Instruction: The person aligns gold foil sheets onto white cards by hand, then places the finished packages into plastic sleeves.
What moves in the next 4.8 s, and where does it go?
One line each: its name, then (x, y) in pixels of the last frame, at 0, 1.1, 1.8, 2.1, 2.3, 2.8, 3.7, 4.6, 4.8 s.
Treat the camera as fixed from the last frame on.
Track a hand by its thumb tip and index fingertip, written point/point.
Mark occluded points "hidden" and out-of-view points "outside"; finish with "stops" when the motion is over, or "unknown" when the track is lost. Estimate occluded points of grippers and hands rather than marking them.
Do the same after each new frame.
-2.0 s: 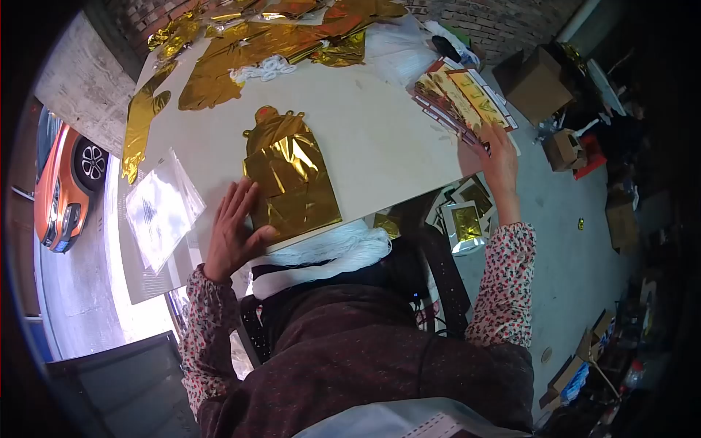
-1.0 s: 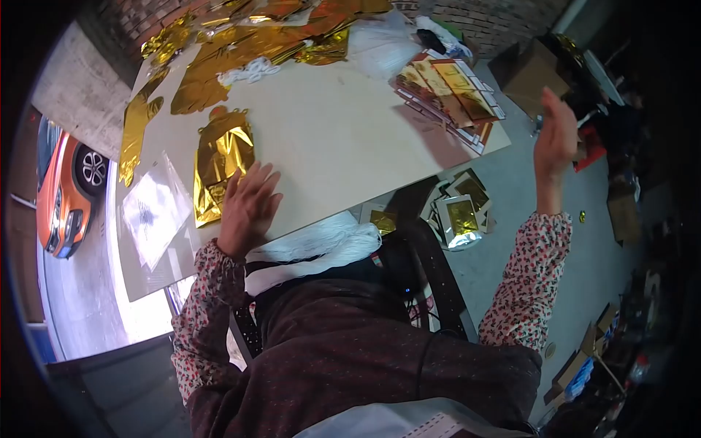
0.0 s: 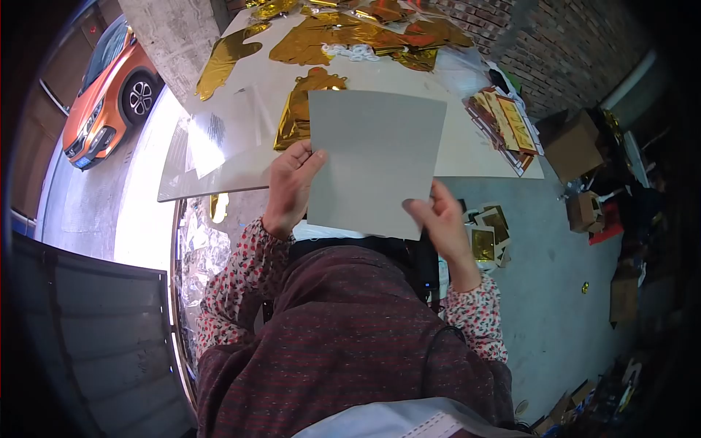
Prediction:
white-backed printed card: (372, 162) (395, 132) (363, 95) (360, 84) (360, 84) (360, 84) (360, 84) (390, 118) (390, 118)
white ribbon coil: hidden hidden hidden hidden (363, 54) (387, 113) (390, 112) (399, 124) (397, 120)
white ribbon coil: hidden hidden hidden hidden hidden (400, 123) (398, 82) (385, 59) (385, 59)
left hand: (322, 152)/(330, 143) (237, 236)/(235, 216) (277, 151)/(276, 133) (282, 153)/(281, 132) stops
right hand: (413, 198)/(412, 174) (428, 148)/(434, 139) (400, 139)/(400, 129) (372, 62)/(373, 61) (370, 61)/(374, 62) (401, 112)/(405, 113) (396, 67)/(398, 68) (405, 118)/(409, 120) (399, 123)/(405, 116)

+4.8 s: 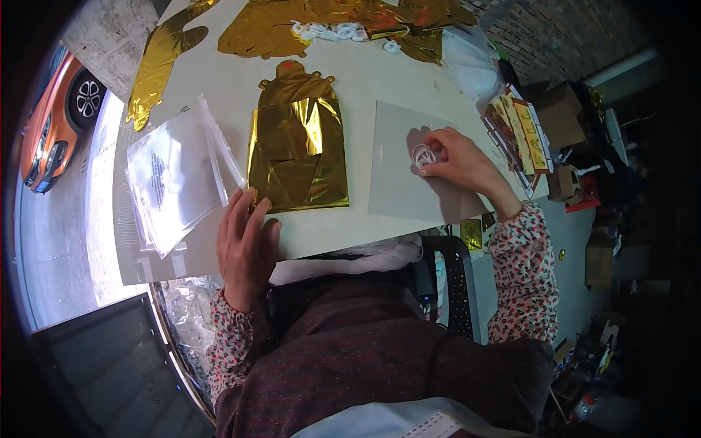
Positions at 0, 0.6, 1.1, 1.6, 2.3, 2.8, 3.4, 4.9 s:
gold foil balloon sheet: (298, 145) (298, 145) (298, 145) (297, 144) (300, 200) (310, 219) (313, 231) (324, 239)
left hand: (272, 224)/(265, 202) (270, 223)/(264, 201) (270, 223)/(265, 202) (273, 225)/(261, 195) (274, 304)/(253, 280) (274, 280)/(288, 272) (299, 300)/(310, 291) (290, 279)/(292, 270)
right hand: (425, 159)/(430, 145) (429, 149)/(428, 142) (432, 145)/(431, 138) (404, 191)/(405, 171) (363, 279)/(367, 259) (364, 270)/(355, 277) (353, 259)/(348, 271) (353, 257)/(347, 265)

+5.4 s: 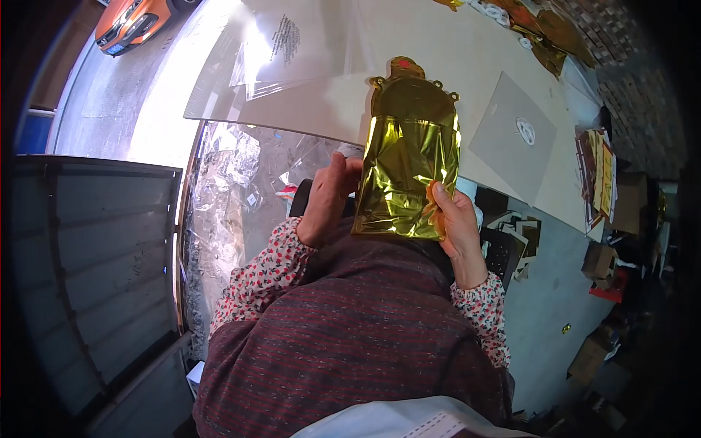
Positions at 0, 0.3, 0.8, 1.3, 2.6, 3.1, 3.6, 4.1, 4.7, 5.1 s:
gold foil balloon sheet: (409, 160) (406, 160) (409, 160) (412, 168) (414, 185) (415, 186) (421, 216) (407, 272) (459, 240) (461, 223)
left hand: (363, 163)/(375, 168) (369, 167)/(373, 159) (368, 164)/(375, 169) (371, 174)/(376, 179) (373, 176)/(374, 157) (375, 178)/(387, 170) (365, 243)/(376, 226) (360, 300)/(373, 278) (409, 245)/(434, 219) (433, 226)/(476, 204)
right hand: (437, 185)/(426, 187) (437, 184)/(423, 184) (434, 187)/(422, 185) (448, 184)/(435, 180) (456, 196)/(459, 189) (455, 201)/(454, 187) (452, 259)/(461, 239) (443, 300)/(449, 285) (498, 262)/(509, 241) (492, 228)/(504, 203)

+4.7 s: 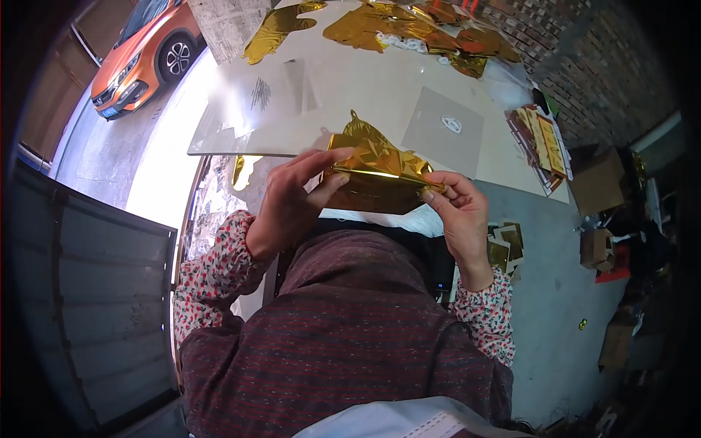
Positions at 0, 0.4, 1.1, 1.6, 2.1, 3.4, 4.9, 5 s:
gold foil balloon sheet: (379, 173) (371, 155) (370, 154) (365, 151) (368, 141) (381, 139) stops
left hand: (342, 181)/(349, 152) (340, 144)/(353, 117) (343, 130)/(354, 107) (346, 108)/(352, 95) (356, 110)/(358, 118) (354, 97)/(367, 116) (360, 123)/(359, 120) (361, 121)/(361, 115)
right hand: (426, 194)/(426, 173) (411, 170)/(411, 148) (418, 158)/(418, 151) (412, 147)/(409, 141) (408, 138)/(404, 133) (403, 116)/(402, 123) stops

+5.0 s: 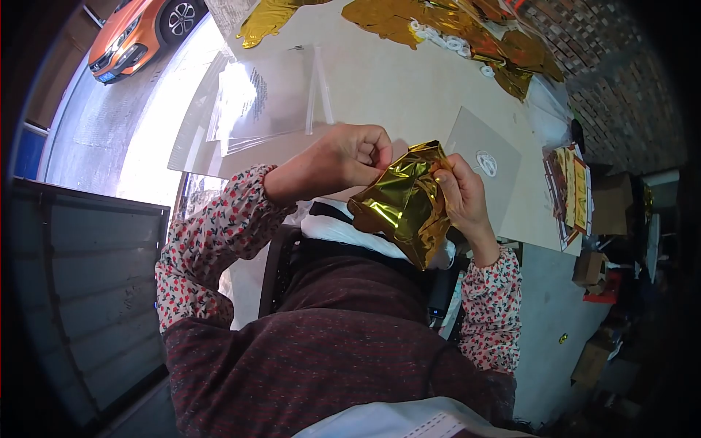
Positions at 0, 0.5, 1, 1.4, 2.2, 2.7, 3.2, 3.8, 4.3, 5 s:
gold foil balloon sheet: (405, 204) (406, 197) (428, 187) (477, 164) (485, 171) stops
left hand: (386, 180)/(387, 170) (389, 168)/(386, 170) (423, 150)/(428, 132) (485, 130)/(488, 125) (490, 141)/(490, 137) (492, 139)/(492, 136) (479, 129)/(475, 120) (471, 144)/(483, 133) (468, 149)/(469, 132) (467, 150)/(474, 144)
right hand: (434, 170)/(432, 173) (434, 164)/(431, 170) (460, 164)/(451, 178) (500, 179)/(510, 164) (501, 216)/(506, 208) (478, 163)/(509, 145) stops

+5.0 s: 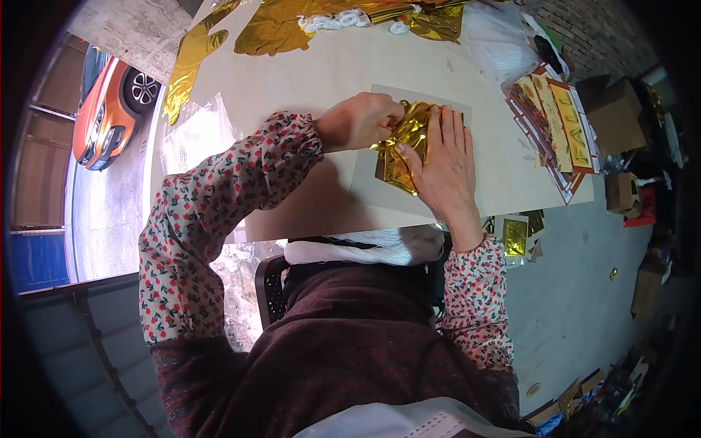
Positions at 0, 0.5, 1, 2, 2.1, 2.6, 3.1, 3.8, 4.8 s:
left hand: (386, 133)/(392, 121) (403, 134)/(402, 123) (383, 142)/(388, 121) (396, 150)/(399, 132) (397, 155)/(400, 136) (405, 209)/(410, 163) (406, 219)/(414, 172) (387, 171)/(389, 125) (374, 162)/(383, 114)

